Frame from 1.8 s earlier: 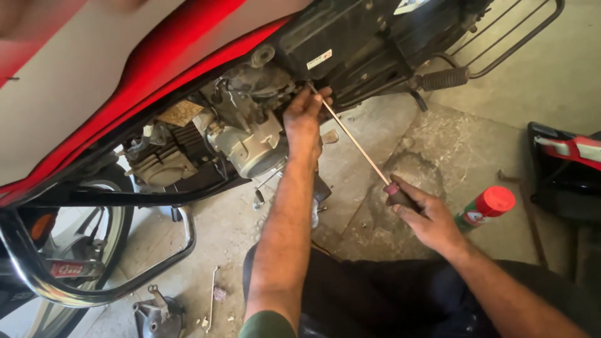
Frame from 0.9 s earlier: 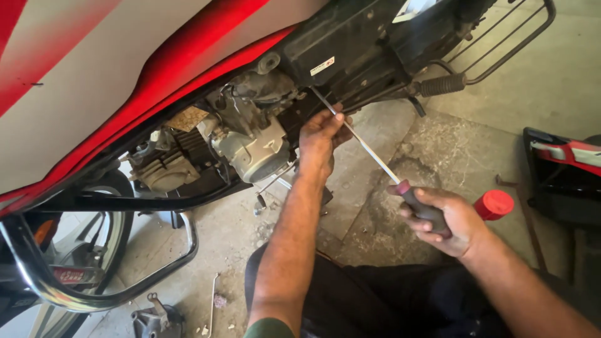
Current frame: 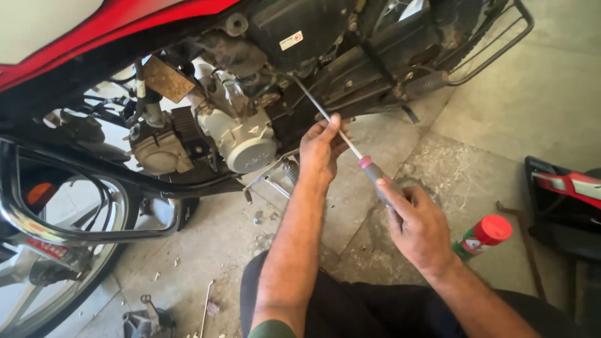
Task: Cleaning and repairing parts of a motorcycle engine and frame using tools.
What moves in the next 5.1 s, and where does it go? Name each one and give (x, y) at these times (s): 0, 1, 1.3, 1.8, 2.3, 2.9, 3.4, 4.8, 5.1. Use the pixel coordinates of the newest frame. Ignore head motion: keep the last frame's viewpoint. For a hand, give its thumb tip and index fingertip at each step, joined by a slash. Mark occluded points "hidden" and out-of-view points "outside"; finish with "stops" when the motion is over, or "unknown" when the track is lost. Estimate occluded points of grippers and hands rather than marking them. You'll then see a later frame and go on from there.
long screwdriver with grey and pink handle: (360, 157) (355, 146) (358, 138) (366, 135) (374, 129) (359, 141) (355, 135) (352, 110) (362, 109)
small metal screw: (294, 77) (296, 86) (289, 76) (280, 72) (291, 67) (272, 77) (268, 76) hidden hidden
left hand: (333, 118)/(337, 120) (337, 117)/(343, 119) (342, 113)/(349, 115) (347, 112)/(356, 107) (350, 117)/(359, 107) (350, 119)/(356, 109) (346, 117)/(356, 108) (329, 269)/(309, 263) (275, 310)/(255, 315)
right hand: (387, 207)/(391, 173) (381, 194)/(384, 166) (391, 186)/(391, 168) (406, 176)/(399, 162) (426, 175)/(416, 181) (386, 192)/(382, 168) (375, 183)/(360, 172) (365, 129)/(351, 111) (375, 131)/(362, 107)

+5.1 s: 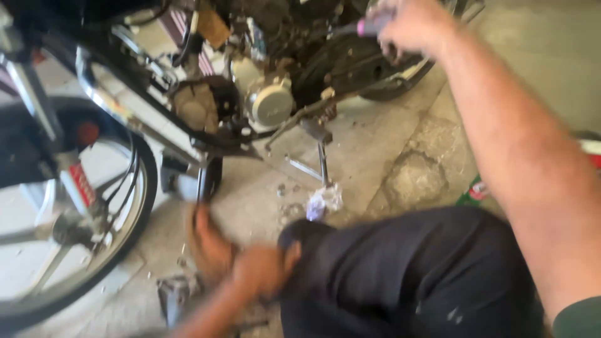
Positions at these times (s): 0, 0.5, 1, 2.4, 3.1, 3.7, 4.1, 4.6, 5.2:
long screwdriver with grey and pink handle: (364, 27) (365, 50) (385, 58) (357, 64) (368, 72) (368, 62) (365, 58) (365, 60) (364, 67)
small metal screw: hidden hidden (292, 27) (294, 33) (310, 32) (305, 29) (305, 26) (303, 30) (309, 31)
left hand: (299, 249)/(278, 267) (306, 184)/(304, 188) (340, 193)/(336, 196) (328, 66)/(343, 40) (343, 68)/(346, 57) (343, 59)/(349, 46) (348, 53)/(354, 33) (349, 59)/(357, 37) (351, 64)/(357, 47)
right hand: (378, 45)/(365, 28) (398, 53)/(399, 43) (421, 65)/(425, 59) (380, 95)/(381, 71) (388, 107)/(403, 79) (407, 98)/(415, 83) (401, 98)/(410, 79) (404, 98)/(415, 79) (398, 111)/(401, 95)

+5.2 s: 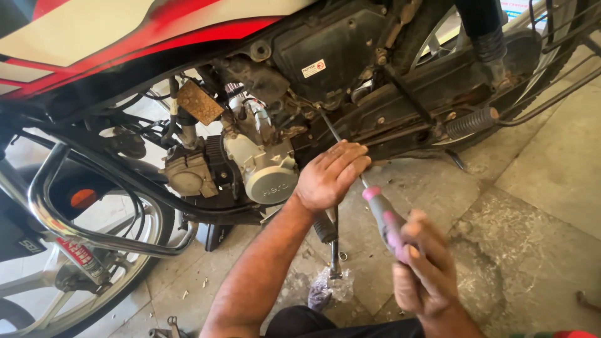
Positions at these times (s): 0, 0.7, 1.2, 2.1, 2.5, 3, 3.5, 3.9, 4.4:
long screwdriver with grey and pink handle: (367, 188) (374, 183) (375, 182) (375, 185) (378, 186) (378, 185) (376, 181) (381, 182) (388, 183)
small metal screw: (320, 110) (315, 109) (315, 110) (312, 110) (300, 112) (284, 115) stops
left hand: (357, 170)/(366, 154) (357, 164)/(364, 150) (357, 165)/(368, 146) (354, 162)/(358, 150) (317, 168)/(310, 127) unknown
right hand: (395, 266)/(400, 253) (410, 255)/(432, 249) (408, 253)/(431, 247) (413, 257)/(432, 250) (426, 263)/(428, 241) (437, 268)/(439, 243) (435, 259)/(440, 232) (442, 261)/(449, 233) (455, 263)/(469, 237)

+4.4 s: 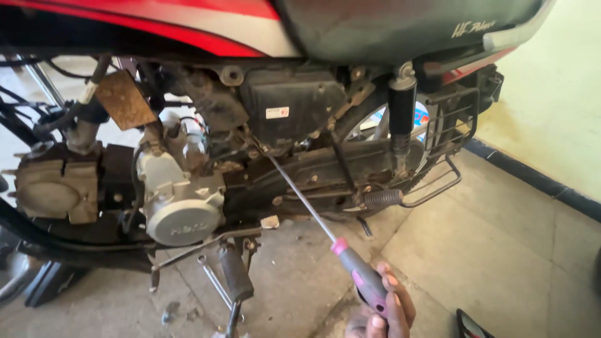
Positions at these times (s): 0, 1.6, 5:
long screwdriver with grey and pink handle: (334, 240) (342, 250) (349, 257)
left hand: (375, 301)/(374, 273) (380, 316)/(388, 282) (265, 290)/(258, 295)
right hand: (384, 320)/(397, 294) (394, 334)/(405, 304) outside/(404, 318)

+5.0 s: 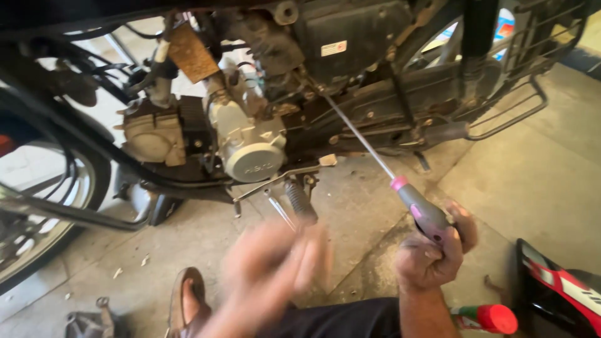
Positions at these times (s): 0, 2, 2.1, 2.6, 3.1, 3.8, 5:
long screwdriver with grey and pink handle: (393, 177) (378, 184) (384, 184) (383, 190) (386, 189) (377, 195) (384, 193)
small metal screw: (324, 93) (312, 78) (318, 82) (327, 98) (345, 94) (331, 101) (320, 111)
right hand: (433, 249)/(449, 230) (420, 263)/(432, 250) (435, 264)/(445, 251) (422, 264)/(433, 251) (411, 255)/(442, 243) (364, 200)/(401, 179) (376, 193)/(377, 186)

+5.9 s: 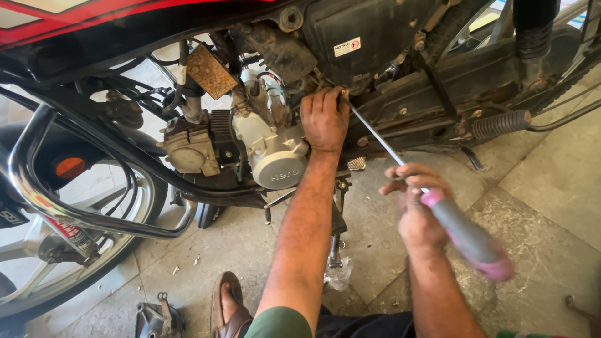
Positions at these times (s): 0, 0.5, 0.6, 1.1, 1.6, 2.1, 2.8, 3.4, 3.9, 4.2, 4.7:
long screwdriver with grey and pink handle: (425, 192) (450, 189) (453, 190) (461, 189) (463, 190) (472, 187) (465, 176) (452, 169) (450, 167) (446, 169) (437, 162)
left hand: (345, 95)/(339, 86) (347, 91)/(342, 86) (350, 90)/(339, 89) (348, 90)/(340, 88) (350, 90)/(342, 91) (356, 99)/(353, 89) (299, 241)/(297, 240) (303, 236)/(301, 232) (308, 234)/(301, 229) (309, 230)/(302, 227) (352, 177)/(360, 157)
right hand: (412, 192)/(409, 185) (435, 188)/(434, 178) (438, 187)/(437, 177) (446, 186)/(445, 174) (449, 185)/(450, 172) (458, 182)/(462, 171) (451, 174)/(459, 160) (446, 171)/(446, 163) (440, 169)/(442, 158) (434, 170)/(438, 159) (422, 170)/(428, 148)

